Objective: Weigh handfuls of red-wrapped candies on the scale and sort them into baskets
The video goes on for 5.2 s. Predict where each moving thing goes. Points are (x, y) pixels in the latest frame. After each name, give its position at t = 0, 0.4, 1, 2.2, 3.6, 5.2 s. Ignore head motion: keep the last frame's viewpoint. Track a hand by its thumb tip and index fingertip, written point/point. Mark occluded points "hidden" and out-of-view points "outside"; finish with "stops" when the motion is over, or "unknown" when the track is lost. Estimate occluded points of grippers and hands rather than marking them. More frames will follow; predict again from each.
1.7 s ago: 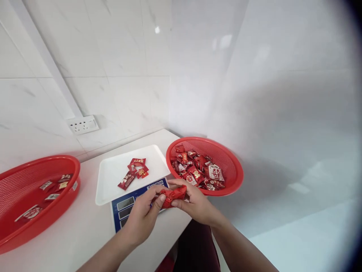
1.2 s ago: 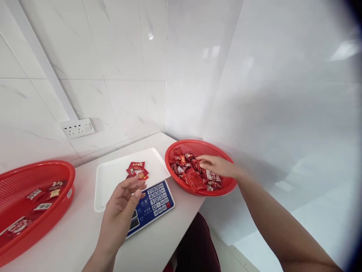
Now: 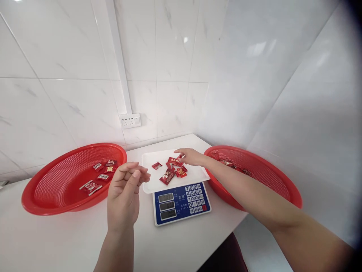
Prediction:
left hand: (137, 170)/(136, 164) (135, 171)/(134, 165) (135, 172)/(135, 165) (169, 178)/(166, 167) (165, 222)/(167, 221) (156, 225)/(160, 226)
right hand: (178, 160)/(173, 153) (184, 170)/(181, 174) (184, 167)/(177, 168) (241, 189)/(234, 185) (241, 192)/(235, 186) (216, 187)/(213, 177)

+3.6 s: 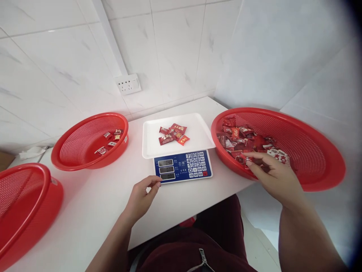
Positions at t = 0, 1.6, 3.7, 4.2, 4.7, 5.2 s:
left hand: (159, 183)/(162, 182) (149, 185)/(154, 186) unknown
right hand: (248, 161)/(243, 155) (218, 155)/(218, 145) (218, 156)/(216, 147) (219, 156)/(215, 147) (219, 156)/(214, 147) (220, 159)/(216, 149)

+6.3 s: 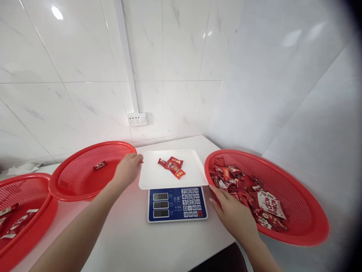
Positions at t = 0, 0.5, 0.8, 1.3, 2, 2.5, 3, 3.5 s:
red and orange candy: (179, 173) (179, 173) (179, 173) (179, 173) (155, 157) (122, 167) (85, 178) (85, 178)
red candy packet with gold lettering: (176, 162) (176, 162) (176, 162) (176, 162) (176, 162) (168, 165) (166, 167) (152, 160)
small red and silver candy: (162, 162) (167, 164) (154, 175) hidden hidden hidden hidden hidden
red and silver candy: (172, 167) (172, 167) (172, 167) (172, 167) (172, 167) (169, 167) (125, 157) (96, 195)
left hand: (141, 164)/(145, 165) (162, 165)/(169, 162) (154, 167)/(155, 164) (143, 161)/(147, 160) (129, 179)/(132, 171) (129, 182)/(134, 175) (129, 185)/(134, 175) (128, 187)/(134, 174)
right hand: (215, 197)/(210, 187) (215, 198)/(210, 187) (214, 198)/(210, 187) (192, 186)/(188, 176) (158, 154)/(155, 156) (169, 169)/(166, 166) (143, 152)/(142, 146) (154, 163)/(153, 157)

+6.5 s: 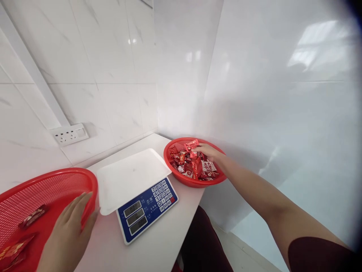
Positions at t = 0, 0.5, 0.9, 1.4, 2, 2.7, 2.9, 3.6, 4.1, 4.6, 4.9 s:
red candy with white lettering: (191, 144) (144, 149) (129, 177) stops
red candy with round logo: hidden (153, 158) (142, 172) stops
plain red candy packet: hidden hidden hidden hidden hidden (158, 151) (138, 166) stops
right hand: (191, 151)/(189, 149) (147, 157)/(145, 151) (142, 165)/(140, 160) (142, 165)/(140, 159) (194, 176)/(188, 165) (162, 156)/(158, 144) (162, 160)/(158, 150) (193, 160)/(187, 157) (178, 173)/(172, 163) (190, 176)/(184, 165) (189, 160)/(186, 158)

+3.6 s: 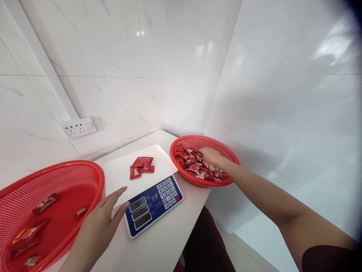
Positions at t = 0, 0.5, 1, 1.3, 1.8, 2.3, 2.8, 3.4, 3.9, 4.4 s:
red packet with white dots: hidden hidden hidden hidden (196, 154) (150, 175) stops
white and red candy packet: hidden hidden hidden hidden (193, 145) (160, 161) (154, 157) (159, 163) stops
left hand: (126, 200)/(124, 189) (125, 201)/(124, 189) (127, 202)/(127, 189) (126, 202)/(126, 189) (127, 202)/(128, 190) (121, 204)/(123, 189) (118, 204)/(120, 189) (76, 203)/(74, 195) (96, 201)/(97, 193) (142, 189)/(145, 183)
right hand: (201, 159)/(194, 156) (184, 171)/(178, 160) (197, 175)/(190, 163) (197, 159)/(193, 157) (189, 144)/(189, 143) (153, 163)/(153, 159) (152, 157)/(151, 146) (191, 170)/(191, 163) (189, 174)/(189, 170) (189, 175)/(188, 171)

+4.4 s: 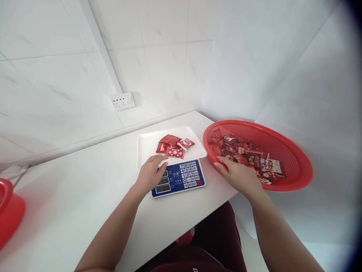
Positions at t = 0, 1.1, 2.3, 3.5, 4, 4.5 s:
left hand: (165, 162)/(168, 158) (172, 160)/(171, 151) (259, 173)/(265, 170) (187, 151)/(184, 141) (181, 144)/(178, 133) (179, 155)/(174, 142)
right hand: (217, 163)/(217, 158) (219, 170)/(217, 161) (229, 175)/(218, 163) (225, 175)/(218, 164) (224, 175)/(219, 165) (231, 165)/(245, 144)

